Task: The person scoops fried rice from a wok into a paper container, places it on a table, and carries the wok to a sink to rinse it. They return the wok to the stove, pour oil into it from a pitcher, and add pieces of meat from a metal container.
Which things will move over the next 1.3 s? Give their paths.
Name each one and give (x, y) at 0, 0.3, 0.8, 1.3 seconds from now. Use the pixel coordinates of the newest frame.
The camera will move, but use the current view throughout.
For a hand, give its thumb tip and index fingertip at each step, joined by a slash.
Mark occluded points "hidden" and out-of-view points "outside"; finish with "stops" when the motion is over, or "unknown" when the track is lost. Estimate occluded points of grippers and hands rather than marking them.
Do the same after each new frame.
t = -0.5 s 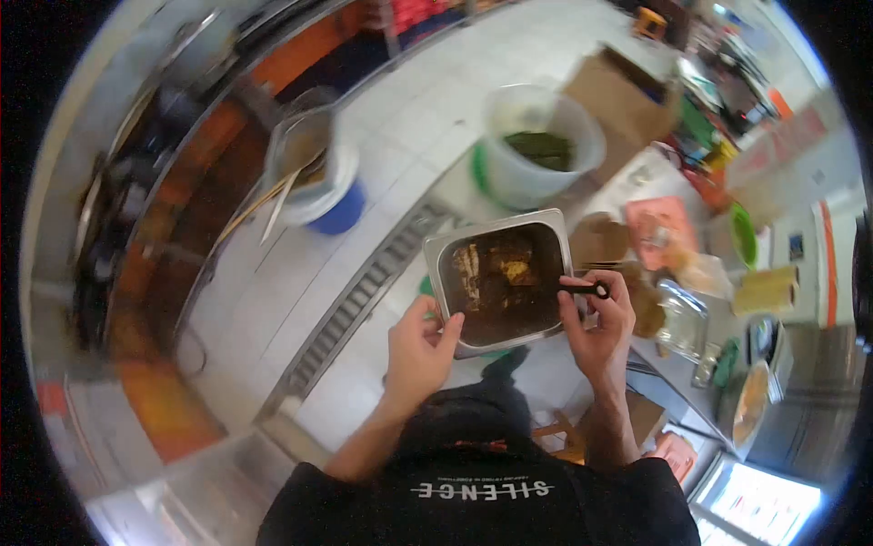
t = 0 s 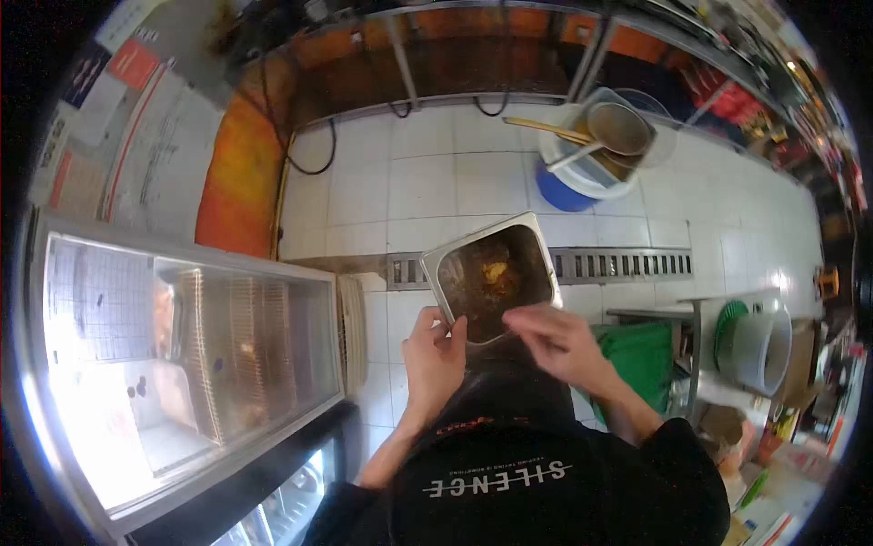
square metal container of meat: (492, 278) (400, 170) (317, 76) (273, 60)
black-handled utensil: (529, 328) (434, 194) (344, 87) (289, 51)
left hand: (465, 322)/(454, 328) (376, 206)/(369, 211) (304, 100)/(300, 106) (265, 76)/(262, 81)
right hand: (522, 335)/(512, 323) (428, 207)/(407, 191) (338, 90)/(333, 83) (280, 54)/(280, 60)

